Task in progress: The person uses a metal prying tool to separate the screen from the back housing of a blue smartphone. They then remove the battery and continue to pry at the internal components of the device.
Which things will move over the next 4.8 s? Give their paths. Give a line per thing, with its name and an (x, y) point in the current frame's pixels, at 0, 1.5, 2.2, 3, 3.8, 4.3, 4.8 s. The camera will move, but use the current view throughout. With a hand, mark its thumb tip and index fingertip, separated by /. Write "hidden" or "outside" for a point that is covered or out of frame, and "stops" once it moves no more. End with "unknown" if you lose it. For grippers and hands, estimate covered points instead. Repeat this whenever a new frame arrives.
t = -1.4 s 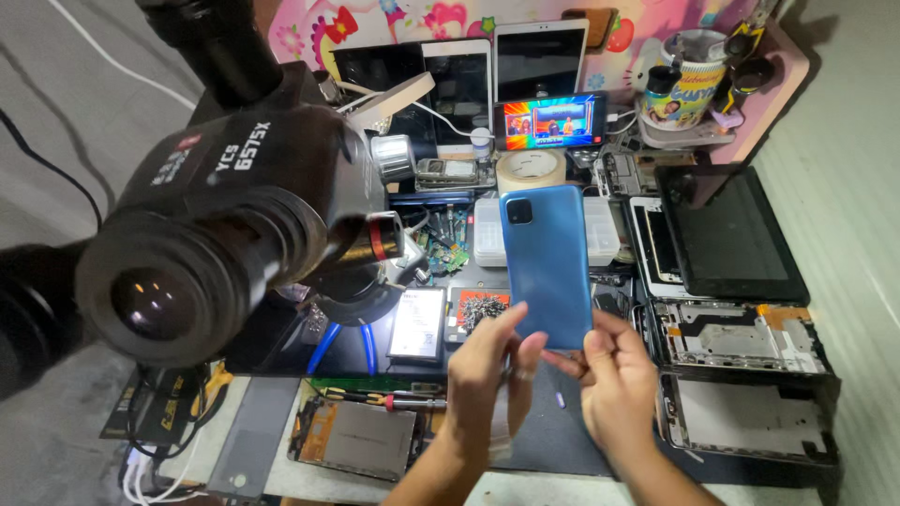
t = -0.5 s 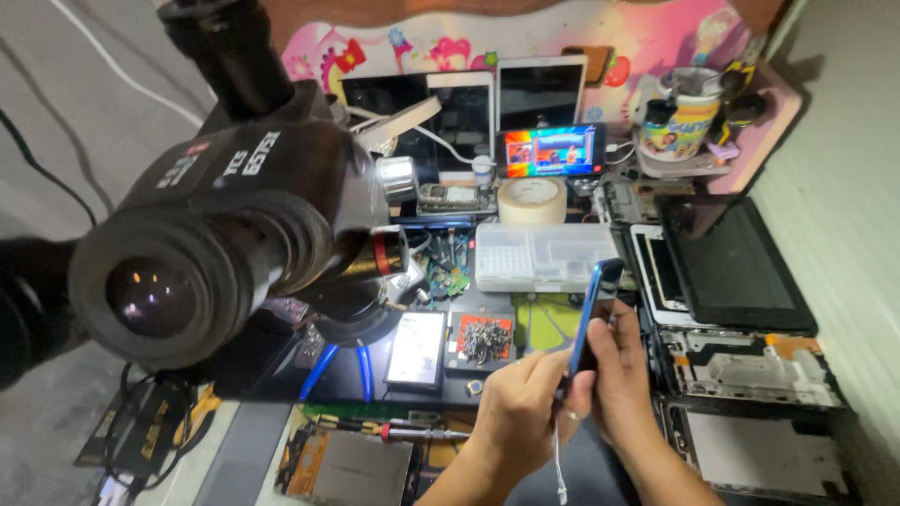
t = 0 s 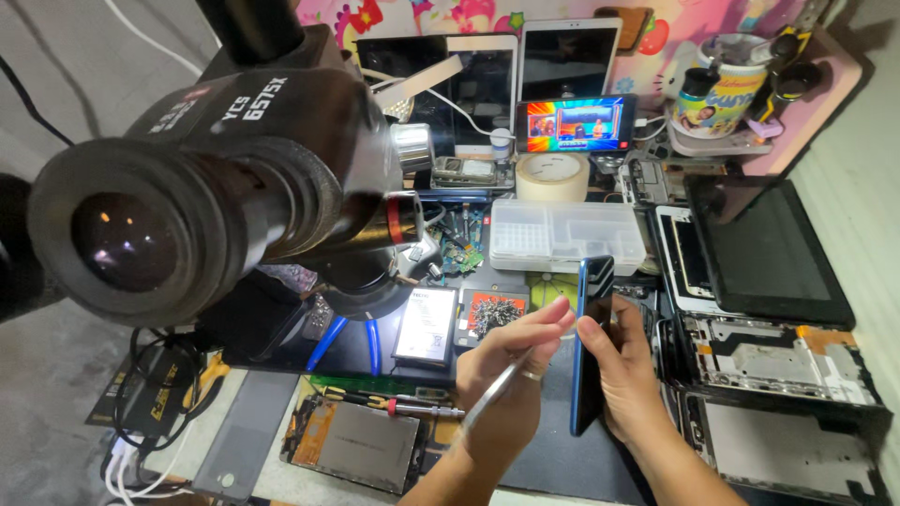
blue smartphone: (592, 344) (589, 340) (594, 332) (597, 325) (609, 327) (616, 320) (618, 320)
metal prying tool: (503, 379) (486, 374) (482, 364) (508, 395) (517, 401) (526, 408) (572, 409)
left hand: (554, 339)/(555, 325) (542, 328)/(532, 316) (534, 331)/(533, 317) (547, 339)/(539, 331) (567, 338)/(559, 332) (572, 340)/(557, 333) (582, 351)/(576, 333)
right hand: (587, 321)/(592, 301) (565, 338)/(604, 300) (559, 341)/(619, 302) (561, 338)/(624, 306) (581, 330)/(627, 303) (578, 336)/(639, 311) (581, 334)/(641, 313)

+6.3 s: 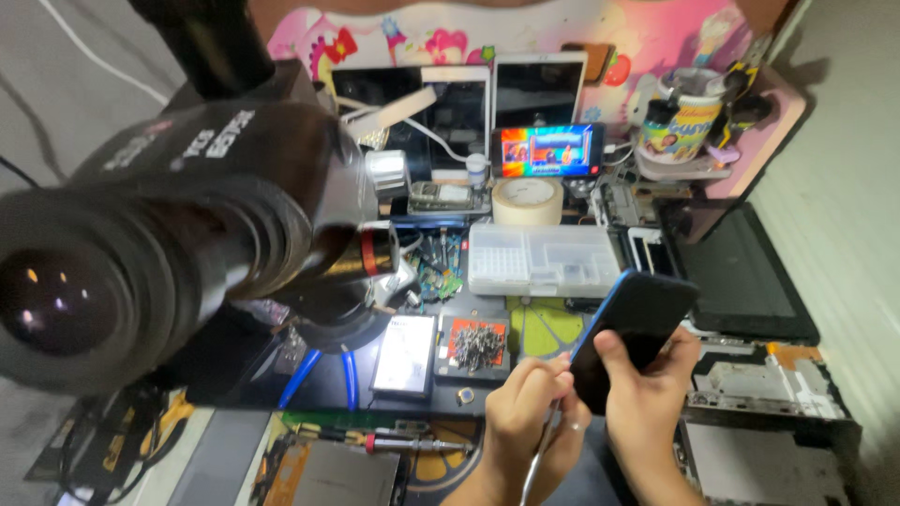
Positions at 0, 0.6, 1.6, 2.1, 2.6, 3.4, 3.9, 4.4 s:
blue smartphone: (627, 337) (640, 331) (652, 347) (668, 349) (652, 328) (686, 319) (672, 316) (693, 333)
metal prying tool: (543, 447) (549, 463) (536, 456) (518, 456) (533, 469) (518, 445) (501, 443) (515, 469)
left hand: (571, 389)/(563, 381) (577, 394)/(567, 396) (552, 414)/(547, 412) (558, 404)/(549, 406) (564, 402)/(555, 394) (567, 390)/(561, 384) (572, 400)/(558, 399) (570, 398)/(553, 405)
right hand: (606, 333)/(653, 323) (629, 328)/(664, 321) (599, 352)/(682, 335) (613, 356)/(693, 336) (585, 357)/(690, 306) (638, 334)/(710, 308) (629, 340)/(696, 301) (612, 351)/(732, 330)

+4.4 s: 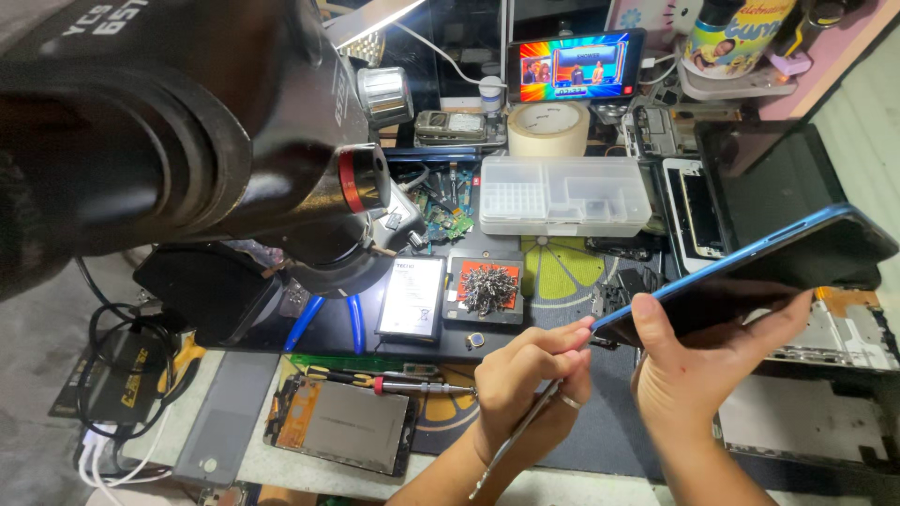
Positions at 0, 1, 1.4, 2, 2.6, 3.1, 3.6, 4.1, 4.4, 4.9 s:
blue smartphone: (738, 278) (721, 276) (703, 265) (686, 269) (674, 282) (676, 287) (660, 273) (674, 273) (719, 271) (740, 296)
metal prying tool: (523, 424) (511, 394) (527, 402) (567, 439) (581, 450) (603, 415) (550, 436) (532, 434) (547, 434) (572, 427)
left hand: (588, 350)/(568, 358) (576, 336)/(554, 344) (596, 341)/(571, 347) (613, 372)/(597, 379) (589, 392)/(575, 375) (614, 411)/(580, 440) (591, 379)/(576, 385) (590, 360)/(568, 372) (601, 382)/(576, 379) (600, 361)/(574, 386)
right hand: (638, 299)/(787, 274) (614, 297)/(758, 270) (654, 289)/(737, 247) (678, 282)/(670, 252) (671, 300)/(641, 265) (696, 327)/(637, 238) (608, 332)/(650, 228) (610, 317)/(682, 245) (679, 306)/(716, 249) (663, 314)/(754, 270)

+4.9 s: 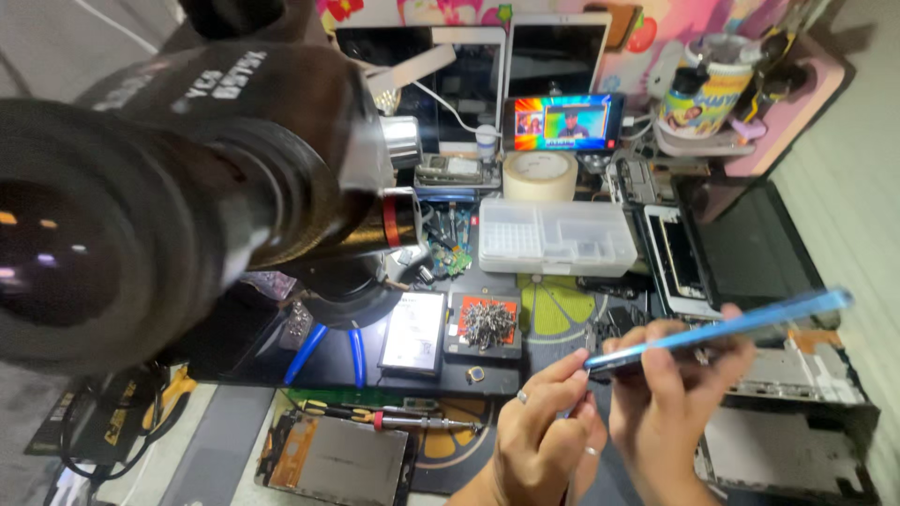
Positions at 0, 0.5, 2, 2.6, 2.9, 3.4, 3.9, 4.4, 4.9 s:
blue smartphone: (714, 336) (647, 329) (602, 318) (574, 310) (584, 293) (590, 295) (589, 296) (596, 298) (599, 299)
metal prying tool: (574, 457) (552, 473) hidden (523, 265) (505, 362) (543, 404) (563, 365) (586, 382) (576, 379)
left hand: (597, 394)/(575, 417) (587, 420)/(564, 429) (638, 264)/(637, 250) (585, 273)/(569, 269) (573, 299)/(558, 291) (570, 335)/(575, 314) (562, 336)/(570, 303) (588, 321)/(582, 310) (579, 317)/(578, 307)
right hand: (650, 351)/(724, 314) (643, 356)/(621, 303) (534, 316)/(634, 264) (509, 326)/(595, 274) (548, 301)/(629, 260) (549, 303)/(634, 267) (560, 304)/(629, 267) (564, 308)/(634, 270) (564, 308)/(635, 277)

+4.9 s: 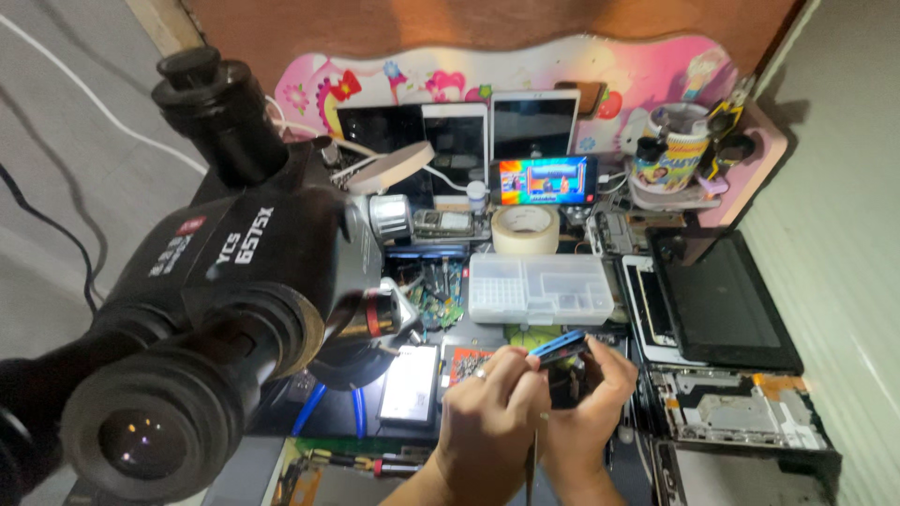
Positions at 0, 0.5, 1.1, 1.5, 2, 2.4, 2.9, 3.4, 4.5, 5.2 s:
blue smartphone: (565, 363) (570, 359) (564, 361) (562, 361) (564, 352) (564, 355) (567, 361) (589, 368) (593, 357) (610, 350)
metal prying tool: (533, 453) (488, 436) (467, 433) (448, 408) (479, 424) (505, 437) (466, 407) (485, 428) (576, 452) (508, 435)
left hand: (536, 394)/(535, 386) (548, 377)/(534, 374) (525, 377)/(509, 379) (531, 376)/(506, 376) (540, 377)/(528, 389) (529, 362)/(519, 382) (540, 372)/(522, 368) (543, 386)/(531, 377) (585, 408)/(572, 413) (531, 404)/(526, 389)
right hand: (535, 370)/(595, 343) (540, 363)/(580, 331) (526, 365)/(578, 330) (522, 366)/(578, 328) (539, 357)/(581, 327) (532, 358)/(581, 330) (530, 364)/(580, 330) (590, 351)/(643, 318) (612, 344)/(660, 335) (635, 340)/(678, 330)

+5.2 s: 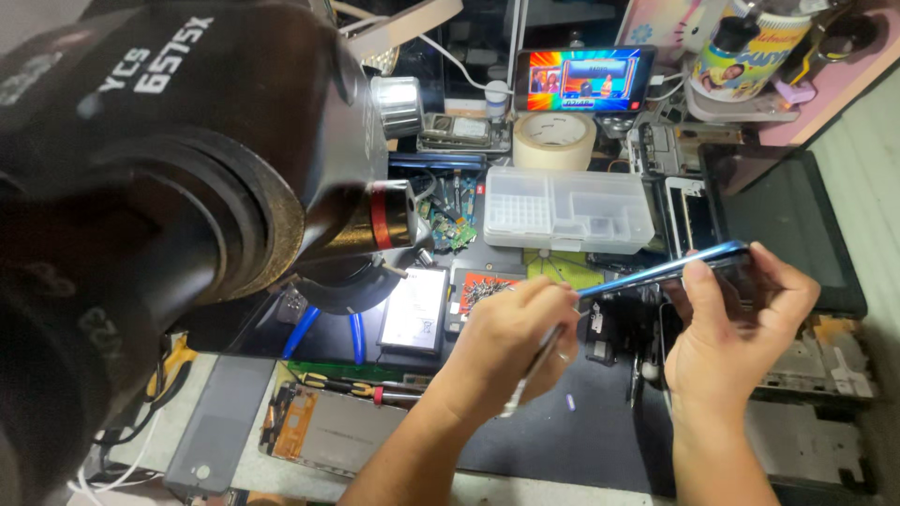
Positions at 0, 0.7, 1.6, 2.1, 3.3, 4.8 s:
blue smartphone: (661, 277) (667, 276) (616, 313) (584, 294) (584, 281) (574, 279)
metal prying tool: (534, 364) (543, 354) (504, 316) (498, 296) (516, 299) (502, 358)
left hand: (564, 331)/(563, 313) (570, 332)/(569, 315) (568, 296)/(570, 303) (545, 301)/(549, 286) (574, 312)/(554, 272) (555, 290)/(539, 281)
right hand: (697, 267)/(755, 257) (704, 264)/(762, 257) (577, 363)/(657, 349) (547, 415)/(522, 410) (577, 351)/(597, 263) (535, 361)/(594, 276)

